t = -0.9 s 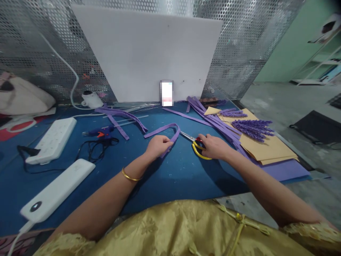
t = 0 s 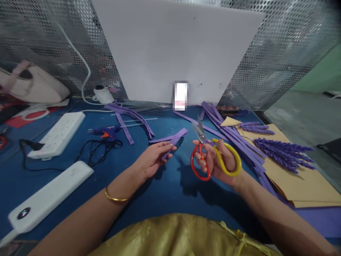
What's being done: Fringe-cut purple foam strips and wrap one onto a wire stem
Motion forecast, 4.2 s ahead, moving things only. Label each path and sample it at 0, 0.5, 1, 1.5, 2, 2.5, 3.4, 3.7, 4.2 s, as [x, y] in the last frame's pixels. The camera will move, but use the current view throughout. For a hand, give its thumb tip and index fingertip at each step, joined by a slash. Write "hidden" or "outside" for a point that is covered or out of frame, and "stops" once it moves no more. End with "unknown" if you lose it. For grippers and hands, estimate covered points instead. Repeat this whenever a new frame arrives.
scissors with red and yellow handles: [206, 146] [207, 144] [203, 157] [197, 162] stops
purple foam strip: [182, 132] [187, 130] [179, 126] [181, 128] [184, 129] [185, 130] stops
left hand: [174, 145]/[172, 145] [175, 151]/[175, 146] [173, 146]/[172, 145] [176, 147]/[175, 147] [180, 151]/[177, 151] [180, 151]/[178, 151] stops
right hand: [215, 138]/[194, 144] [215, 140]/[195, 145] [199, 172]/[196, 156] [193, 177]/[192, 161] [191, 178]/[191, 161] [192, 176]/[191, 162] [192, 175]/[192, 160] [191, 176]/[191, 161] [192, 176]/[189, 165]

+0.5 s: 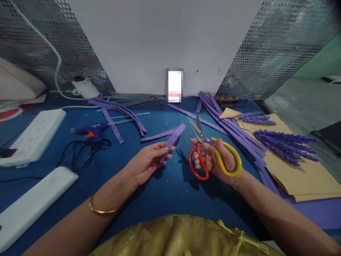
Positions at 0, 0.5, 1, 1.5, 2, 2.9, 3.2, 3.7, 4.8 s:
scissors with red and yellow handles: [204, 144] [200, 158] [194, 163] [194, 165] [193, 165] [194, 163] [194, 165] stops
purple foam strip: [181, 128] [171, 124] [173, 127] [177, 128] [178, 129] [178, 130] stops
left hand: [169, 151]/[169, 145] [166, 145]/[165, 144] [170, 147]/[169, 147] [174, 151]/[171, 151] stops
right hand: [214, 137]/[191, 142] [196, 173]/[192, 155] [190, 178]/[188, 159] [188, 179]/[187, 160] [188, 178]/[188, 161] [188, 176]/[189, 159] [187, 178]/[188, 161] [188, 178]/[186, 165] [188, 180]/[185, 163]

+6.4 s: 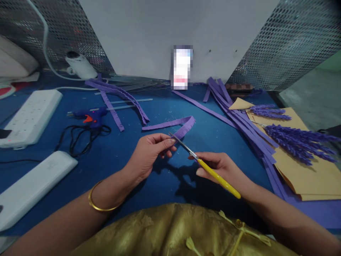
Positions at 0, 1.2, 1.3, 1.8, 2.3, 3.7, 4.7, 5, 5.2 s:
right hand: [192, 173]/[192, 171] [193, 173]/[191, 169] [193, 174]/[191, 168] [191, 174]/[189, 158] [191, 173]/[189, 162] [192, 173]/[189, 164] [191, 173]/[189, 160] [189, 173]/[189, 162] [187, 173]/[189, 165]

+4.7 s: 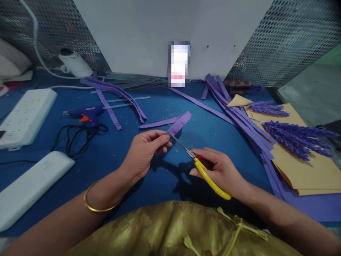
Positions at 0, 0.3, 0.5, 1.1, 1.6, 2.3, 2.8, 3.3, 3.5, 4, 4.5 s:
right hand: [188, 171]/[187, 157] [187, 171]/[187, 160] [185, 170]/[187, 163] [187, 173]/[192, 170] [188, 171]/[187, 162] [189, 171]/[188, 158] [188, 170]/[186, 158] [189, 170]/[187, 159] [189, 171]/[187, 161] [190, 171]/[189, 169] [189, 171]/[186, 163]

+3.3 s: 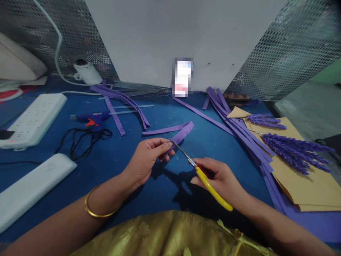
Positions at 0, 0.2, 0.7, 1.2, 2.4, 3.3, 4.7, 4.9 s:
right hand: [189, 179]/[188, 168] [189, 180]/[187, 170] [191, 180]/[190, 178] [190, 179]/[187, 171] [189, 179]/[187, 167] [189, 181]/[189, 178] [189, 179]/[187, 168] [189, 179]/[187, 169]

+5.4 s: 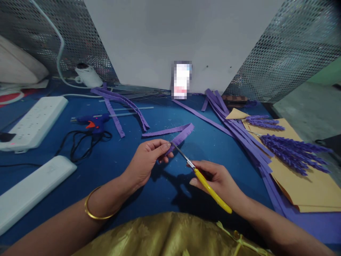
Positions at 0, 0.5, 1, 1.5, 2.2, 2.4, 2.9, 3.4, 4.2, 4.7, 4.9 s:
scissors with red and yellow handles: [198, 172] [197, 171] [197, 170] [196, 171] [197, 172] [197, 172] [196, 171] [196, 172] [205, 164] [202, 164] [201, 163]
left hand: [172, 145]/[171, 152] [174, 144]/[171, 150] [175, 146]/[173, 149] [174, 146]/[172, 149] [175, 146]/[173, 149] [175, 145]/[172, 149] [175, 146]/[173, 149] [174, 145]/[172, 150] [183, 137]/[179, 140] stops
right hand: [188, 181]/[187, 173] [188, 179]/[187, 177] [188, 180]/[186, 167] [187, 181]/[188, 165] [188, 180]/[188, 171] [188, 181]/[188, 171] [188, 181]/[187, 171] [187, 180]/[190, 179] [194, 173]/[193, 169] [192, 172]/[191, 159] [192, 173]/[191, 158]

